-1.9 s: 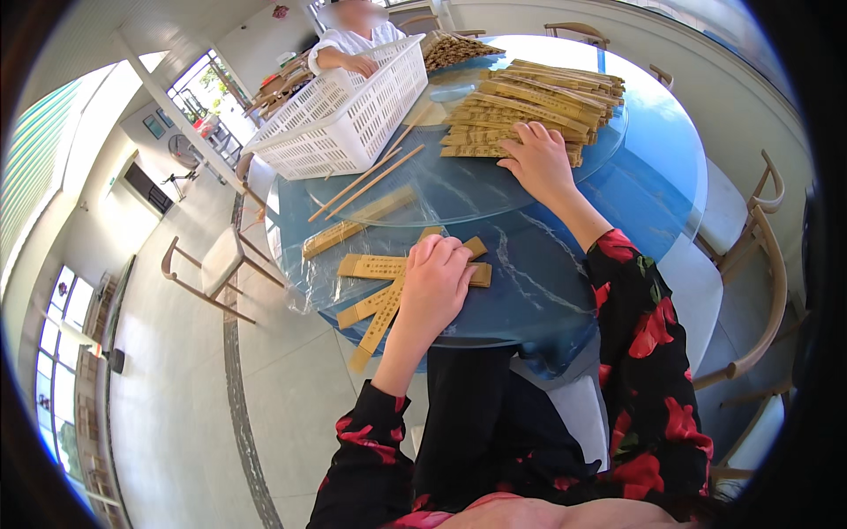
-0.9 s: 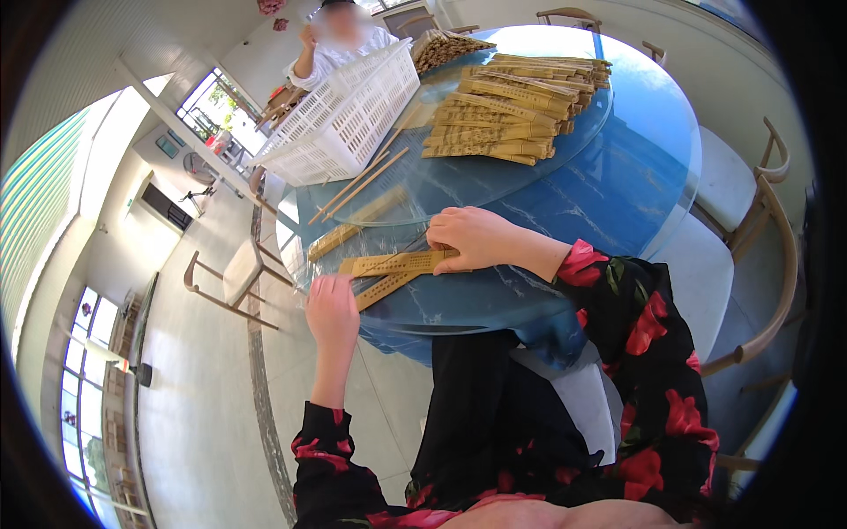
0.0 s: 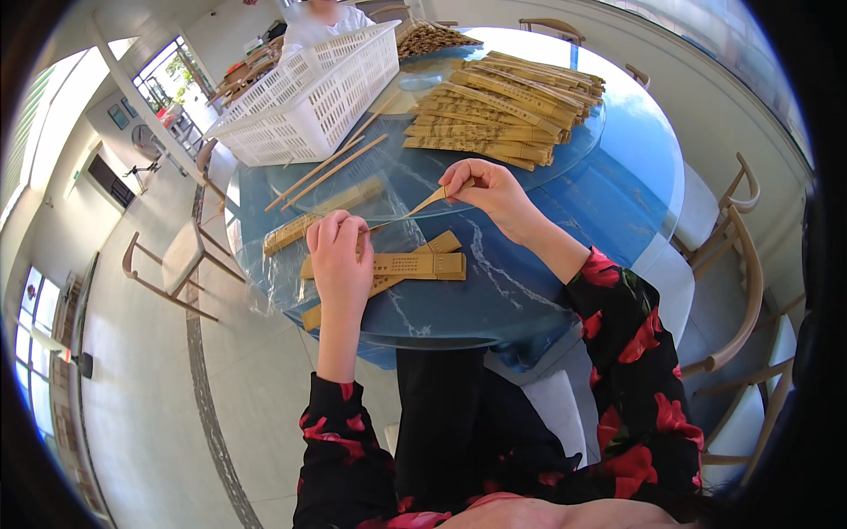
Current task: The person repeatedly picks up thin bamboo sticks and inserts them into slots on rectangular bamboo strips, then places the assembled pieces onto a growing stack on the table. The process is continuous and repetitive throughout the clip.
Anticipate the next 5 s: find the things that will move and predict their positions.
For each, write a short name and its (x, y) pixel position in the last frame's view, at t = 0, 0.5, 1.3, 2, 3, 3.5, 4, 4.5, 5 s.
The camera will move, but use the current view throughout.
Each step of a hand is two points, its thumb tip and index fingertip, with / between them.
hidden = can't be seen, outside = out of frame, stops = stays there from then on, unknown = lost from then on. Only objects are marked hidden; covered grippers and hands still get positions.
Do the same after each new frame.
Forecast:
printed tan paper sleeve: (404, 216) (399, 209) (328, 232) (355, 238) (369, 242) (366, 226) (361, 257) stops
left hand: (360, 235)/(360, 229) (379, 237)/(373, 234) (354, 231)/(352, 223) (386, 230)/(383, 205) (403, 239)/(400, 241) (424, 251)/(425, 262) (426, 255)/(420, 253) (425, 258)/(422, 238) (419, 257)/(421, 231)
right hand: (451, 191)/(450, 191) (462, 178)/(463, 178) (424, 252)/(415, 244) (433, 220)/(414, 207) (423, 241)/(422, 246) (433, 222)/(434, 227) (437, 242)/(439, 243) stops

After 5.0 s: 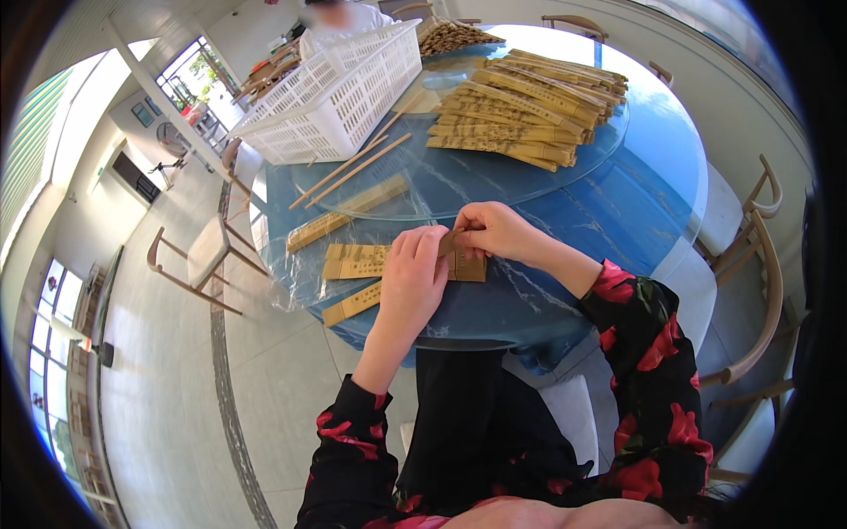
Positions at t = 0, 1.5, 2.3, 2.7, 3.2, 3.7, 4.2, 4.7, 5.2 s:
printed tan paper sleeve: (386, 254) (393, 253) (403, 257) (366, 268) (365, 267) (367, 263) (365, 270) (375, 262) (354, 267)
thin bamboo stick: (359, 169) (359, 169) (392, 167) (491, 193) (506, 196) (495, 211) (482, 227) (460, 238) (440, 230)
left hand: (441, 256)/(444, 230) (464, 253)/(464, 231) (458, 251)/(456, 231) (427, 249)/(418, 231) (423, 247)/(414, 229) (428, 252)/(423, 232) (420, 249)/(419, 237) (438, 253)/(439, 247) (414, 246)/(413, 243)
right hand: (453, 239)/(456, 242) (439, 184)/(439, 175) (416, 164)/(407, 161) (515, 184)/(504, 182) (524, 193)/(513, 192) (507, 207)/(504, 205) (492, 224)/(489, 223) (467, 241)/(464, 234) (490, 215)/(490, 215)

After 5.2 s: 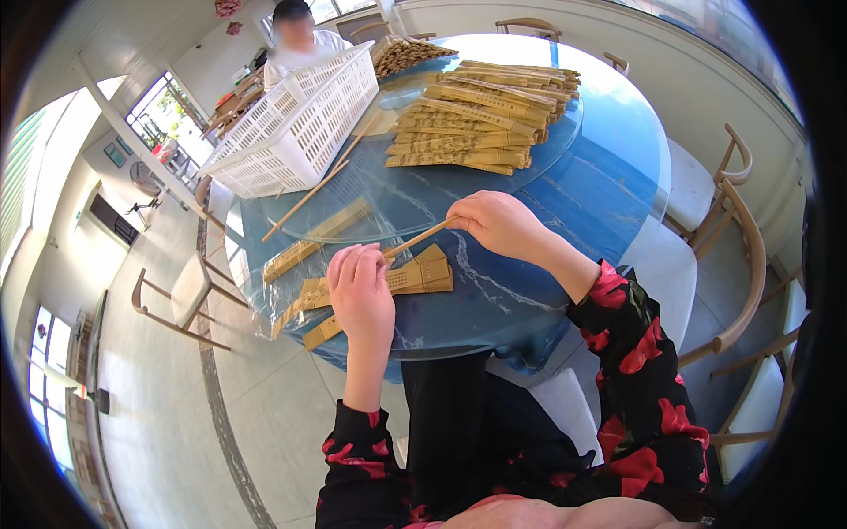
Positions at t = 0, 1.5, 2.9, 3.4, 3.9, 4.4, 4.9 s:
printed tan paper sleeve: (326, 292) (379, 264) (327, 282) (344, 283) (345, 281) (342, 287) (329, 287)
thin bamboo stick: (306, 200) (314, 196) (407, 193) (405, 227) (397, 240) (409, 246) (432, 229)
left hand: (381, 266)/(379, 263) (454, 271)/(457, 253) (375, 265)/(370, 265) (404, 268)/(401, 268) (408, 270)/(404, 267) (402, 273)/(399, 267) (385, 268)/(382, 268)
right hand: (451, 226)/(452, 226) (358, 198)/(355, 194) (441, 212)/(414, 188) (422, 248)/(437, 246) (425, 263)/(424, 256) (419, 262)/(422, 244) (465, 218)/(449, 219)

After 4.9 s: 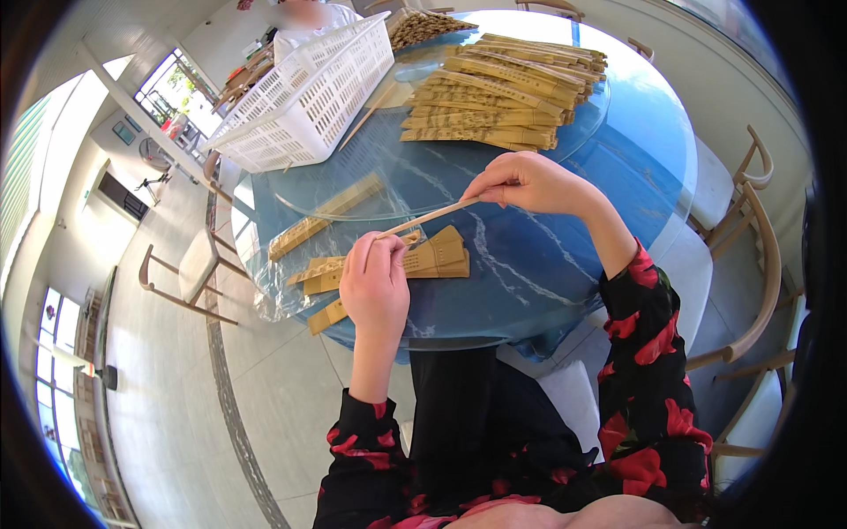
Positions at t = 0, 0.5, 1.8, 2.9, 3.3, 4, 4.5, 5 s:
printed tan paper sleeve: (337, 266) (333, 267) (326, 274) (314, 284) (319, 280) (319, 266) (326, 276) (325, 272)
thin bamboo stick: (450, 209) (458, 216) (434, 229) (434, 218) (424, 232) (412, 243) (415, 251) (414, 256)
left hand: (398, 247)/(394, 247) (391, 246)/(387, 248) (387, 245)/(385, 249) (372, 249)/(374, 250) (375, 250)/(376, 252) (297, 263)/(310, 242) (306, 271)/(316, 269) (316, 266)/(328, 265)
right hand: (485, 199)/(467, 198) (506, 198)/(489, 200) (478, 214)/(466, 204) (474, 195)/(471, 194) (466, 200)/(457, 207) (453, 236)/(448, 231) (461, 227)/(463, 248) (445, 253)/(446, 264)

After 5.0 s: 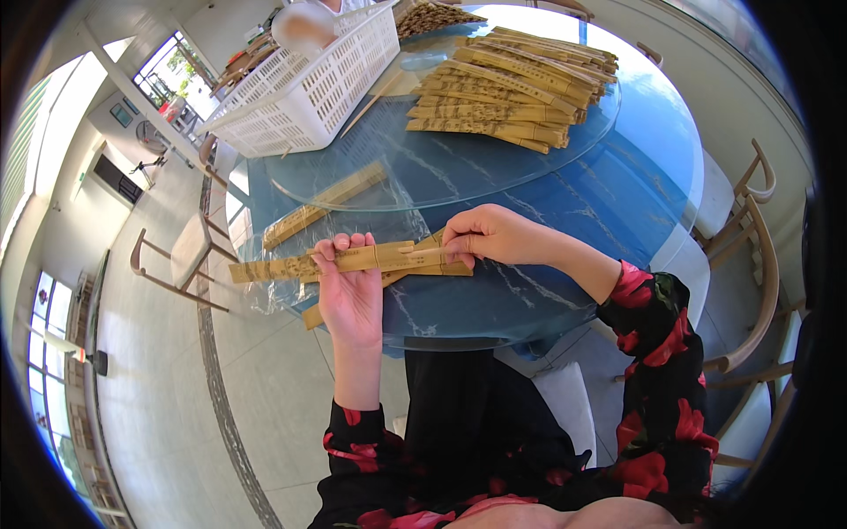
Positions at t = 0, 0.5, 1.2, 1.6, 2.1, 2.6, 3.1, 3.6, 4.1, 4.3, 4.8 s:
printed tan paper sleeve: (324, 263) (346, 259) (348, 261) (387, 191) (484, 87) (499, 90) stops
left hand: (314, 256)/(328, 256) (327, 251)/(337, 253) (341, 251)/(362, 248) (399, 241)/(415, 222) (400, 249)/(419, 242) (472, 278)/(472, 275) (465, 280)/(468, 276) (463, 281)/(466, 277) (344, 192)/(343, 189) (280, 93)/(278, 90) (298, 144)/(294, 146)
right hand: (449, 248)/(450, 259) (436, 267)/(431, 260) (432, 244)/(428, 253) (490, 137)/(479, 147) (530, 97)/(526, 86) (455, 205)/(440, 193) unknown

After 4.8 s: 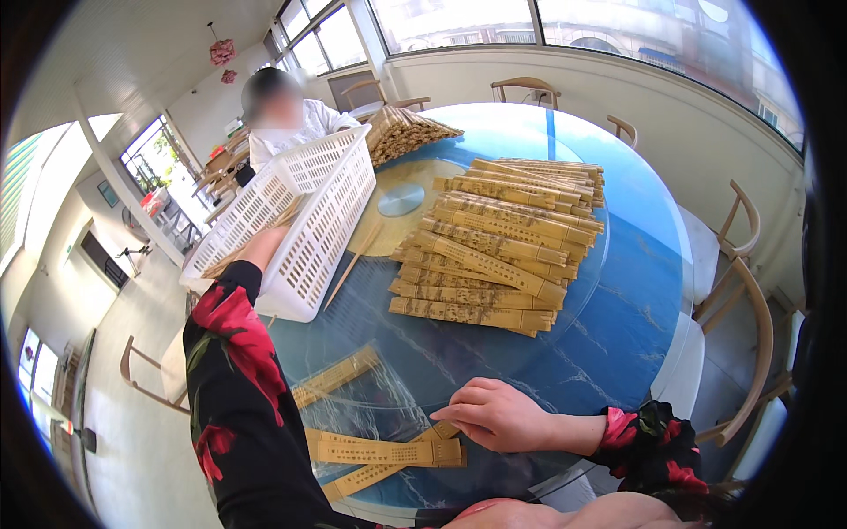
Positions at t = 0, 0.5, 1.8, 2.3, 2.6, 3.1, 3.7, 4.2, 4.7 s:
bunch of bamboo sticks: (285, 216) (269, 224) (323, 304) (369, 343) (347, 366) (354, 362) stops
thin bamboo stick: hidden hidden hidden hidden hidden (364, 354) (345, 388) (458, 345) (461, 359)
left hand: (278, 280)/(274, 281) (269, 284)/(263, 285) (305, 332)/(284, 335) (383, 336)/(363, 328) (343, 330)/(339, 325) (289, 346)/(292, 348) (295, 395)/(297, 399) (412, 437)/(399, 421) (411, 435)/(404, 421)
right hand: (457, 423)/(433, 413) (455, 438)/(435, 428) (442, 403)/(430, 402) (468, 395)/(454, 393) (458, 378)/(438, 378) (418, 374)/(428, 371) (380, 384)/(370, 378) (412, 368)/(420, 362) (412, 383)/(424, 376)

